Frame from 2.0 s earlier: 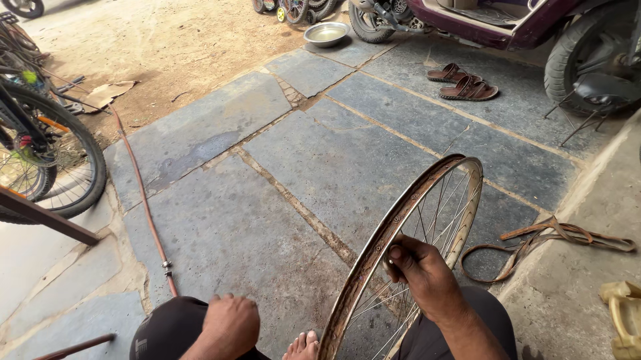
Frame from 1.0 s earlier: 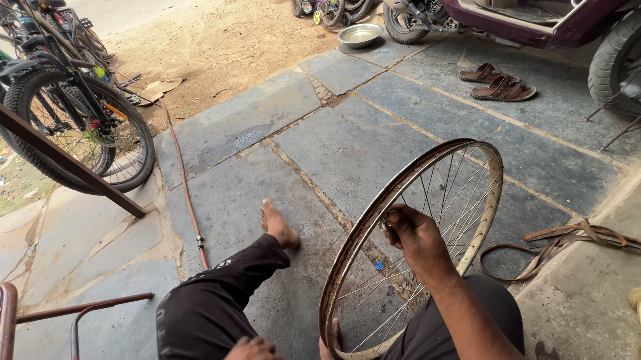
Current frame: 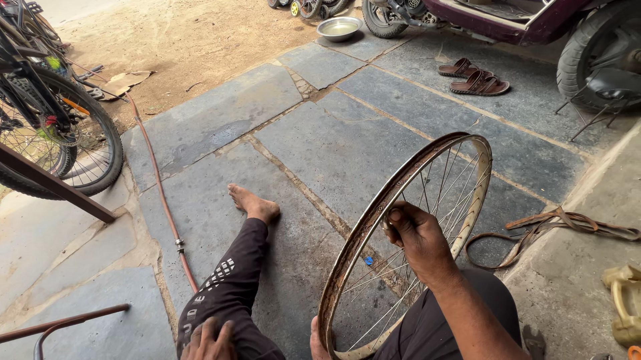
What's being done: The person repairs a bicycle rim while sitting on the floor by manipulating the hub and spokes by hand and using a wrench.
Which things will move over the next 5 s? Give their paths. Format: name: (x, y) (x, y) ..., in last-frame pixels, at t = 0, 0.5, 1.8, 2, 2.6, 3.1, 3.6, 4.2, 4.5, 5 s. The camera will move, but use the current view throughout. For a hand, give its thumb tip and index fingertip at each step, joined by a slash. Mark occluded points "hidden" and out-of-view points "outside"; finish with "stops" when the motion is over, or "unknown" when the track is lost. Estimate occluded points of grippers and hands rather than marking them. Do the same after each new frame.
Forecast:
rusty spoked bicycle wheel rim: (406, 248) (404, 250) (402, 245) (400, 248) (401, 250) (408, 254) (400, 254) (384, 240) stops
small round metal spoke wrench: (388, 224) (393, 222) (394, 225) (395, 224) (399, 221) (392, 231) (381, 239) (379, 238) (382, 234) (389, 243)
left hand: (229, 344)/(230, 321) outside/(246, 353) (259, 270)/(250, 268) (327, 336)/(323, 332) (319, 324)/(327, 325) (302, 325)/(302, 314) (362, 237)/(364, 237) (364, 221)/(366, 216) (361, 225)/(361, 228) (363, 229)/(365, 201)
right hand: (394, 216)/(383, 219) (399, 211)/(387, 214) (403, 217)/(391, 219) (404, 215)/(392, 218) (407, 209)/(397, 212) (397, 222)/(386, 225) (386, 229)/(383, 226) (376, 249)/(381, 226) (389, 224)/(379, 221) (392, 228)/(384, 225)

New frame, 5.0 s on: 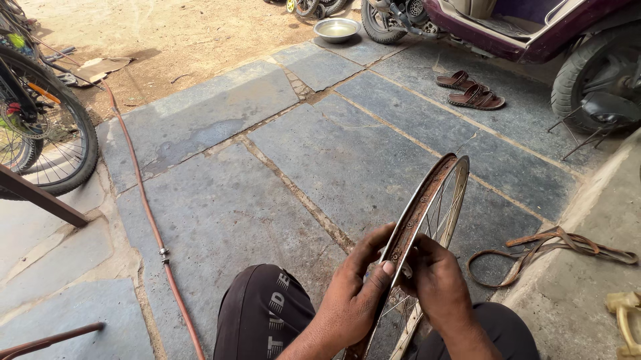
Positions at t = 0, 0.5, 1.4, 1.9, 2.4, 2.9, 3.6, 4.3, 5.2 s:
left hand: (391, 265)/(390, 230) (394, 264)/(392, 231) (398, 262)/(392, 239) (395, 248)/(394, 233) (396, 251)/(396, 237) (396, 253)/(395, 233) (395, 264)/(404, 255) stops
right hand: (409, 255)/(399, 250) (413, 258)/(405, 248) (404, 274)/(408, 251) (401, 273)/(392, 250) (412, 251)/(394, 253) (402, 249)/(396, 252) (418, 264)/(392, 256) (416, 254)/(406, 255) (413, 252)/(404, 247)

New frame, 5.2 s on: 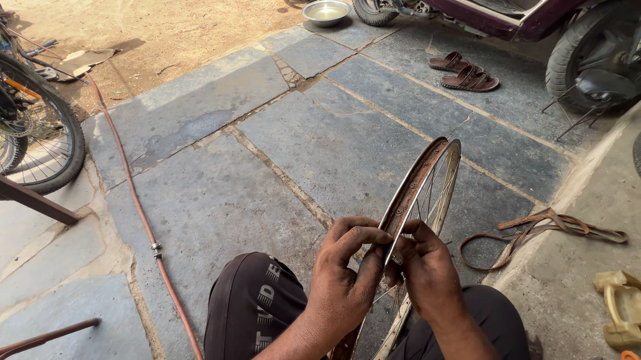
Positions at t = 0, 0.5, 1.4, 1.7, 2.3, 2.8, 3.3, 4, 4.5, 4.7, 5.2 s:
rusty spoked bicycle wheel rim: (399, 256) (398, 254) (398, 257) (397, 256) (399, 255) (399, 259) (399, 258) (405, 263) (433, 265) (439, 264) (437, 259)
small round metal spoke wrench: (398, 256) (396, 257) (396, 285) (396, 300) (428, 285) (457, 271) (451, 280) (441, 293) outside outside outside
left hand: (378, 249)/(386, 241) (379, 247)/(386, 240) (380, 249)/(385, 241) (377, 246)/(382, 239) (379, 249)/(384, 242) (378, 248)/(384, 242) (381, 245)/(384, 236) (391, 247)/(392, 249) (420, 270)/(404, 235) (412, 279)/(407, 247) (404, 277)/(400, 246)
right hand: (400, 237)/(392, 232) (400, 237)/(389, 239) (398, 289)/(391, 270) (399, 308)/(393, 293) (393, 338)/(387, 336) (479, 250)/(456, 261) (393, 256)/(377, 259) (404, 264)/(408, 253) outside outside outside

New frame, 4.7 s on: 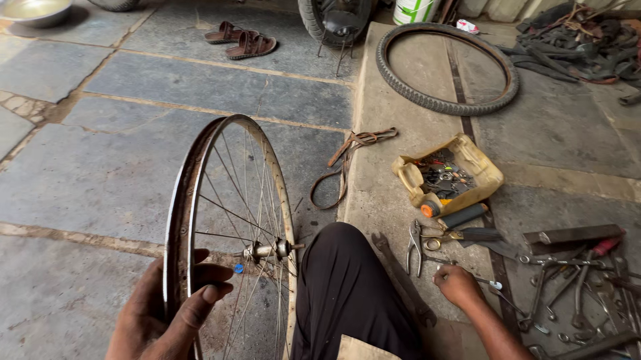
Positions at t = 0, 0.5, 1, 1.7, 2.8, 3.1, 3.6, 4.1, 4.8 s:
rusty spoked bicycle wheel rim: (235, 248) (232, 244) (208, 254) (197, 262) (178, 264) (183, 263) (182, 262) stops
small round metal spoke wrench: (392, 270) (439, 263) (347, 219) (261, 267) (200, 239) (192, 239) (196, 241) (191, 241) (184, 241)
left hand: (210, 283)/(201, 251) (202, 286)/(190, 256) (218, 301)/(181, 259) (200, 275)/(176, 255) (145, 302)/(106, 249) (152, 316)/(122, 259) (149, 320)/(122, 261) (150, 320)/(121, 263) (147, 321)/(117, 261)
right hand: (433, 277)/(436, 276) (436, 245)/(436, 237) (349, 225)/(343, 214) (259, 283)/(270, 268) (204, 262)/(202, 239) (195, 261)/(190, 240) (189, 264)/(198, 242) (195, 261)/(190, 239) (189, 256)/(186, 241)

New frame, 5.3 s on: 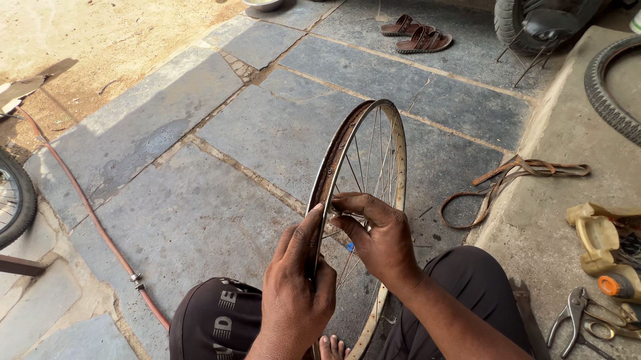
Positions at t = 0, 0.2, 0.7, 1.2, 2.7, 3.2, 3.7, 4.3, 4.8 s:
rusty spoked bicycle wheel rim: (356, 230) (355, 230) (354, 233) (356, 227) (372, 228) stops
small round metal spoke wrench: (353, 218) (337, 211) (333, 211) (329, 216) (361, 223) (354, 217) (353, 211) (358, 228) (357, 218)
left hand: (318, 264)/(315, 208) (317, 266)/(315, 209) (313, 267)/(311, 209) (310, 268)/(310, 213) (341, 210)/(343, 186) (333, 206)/(341, 187) (335, 215)/(335, 201) (337, 217)/(337, 188) (337, 215)/(337, 185)
right hand: (335, 222)/(335, 205) (327, 225)/(334, 212) (329, 219)/(338, 208) (329, 205)/(322, 205) (371, 195)/(353, 218) (348, 223)/(368, 211) (359, 202)/(343, 218) (365, 202)/(347, 208) (361, 221)/(363, 213)

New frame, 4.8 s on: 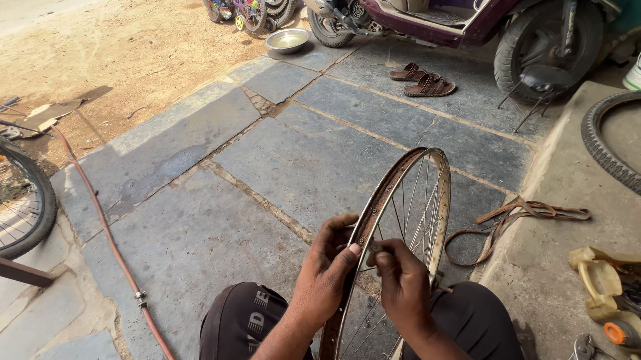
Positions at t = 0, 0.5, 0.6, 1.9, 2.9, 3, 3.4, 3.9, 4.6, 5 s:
left hand: (357, 248)/(356, 220) (357, 249)/(350, 228) (357, 251)/(355, 227) (360, 253)/(360, 232) (358, 252)/(356, 233) (360, 255)/(363, 233) (360, 253)/(355, 231) (362, 254)/(357, 230) (364, 255)/(363, 230) (363, 255)/(363, 231)
right hand: (378, 255)/(379, 248) (380, 240)/(366, 242) (375, 237)/(366, 246) (381, 237)/(372, 241) (381, 247)/(374, 245) (381, 242)/(382, 238) (386, 246)/(378, 239) (386, 246)/(381, 240) (385, 247)/(387, 245) (387, 242)/(384, 237)

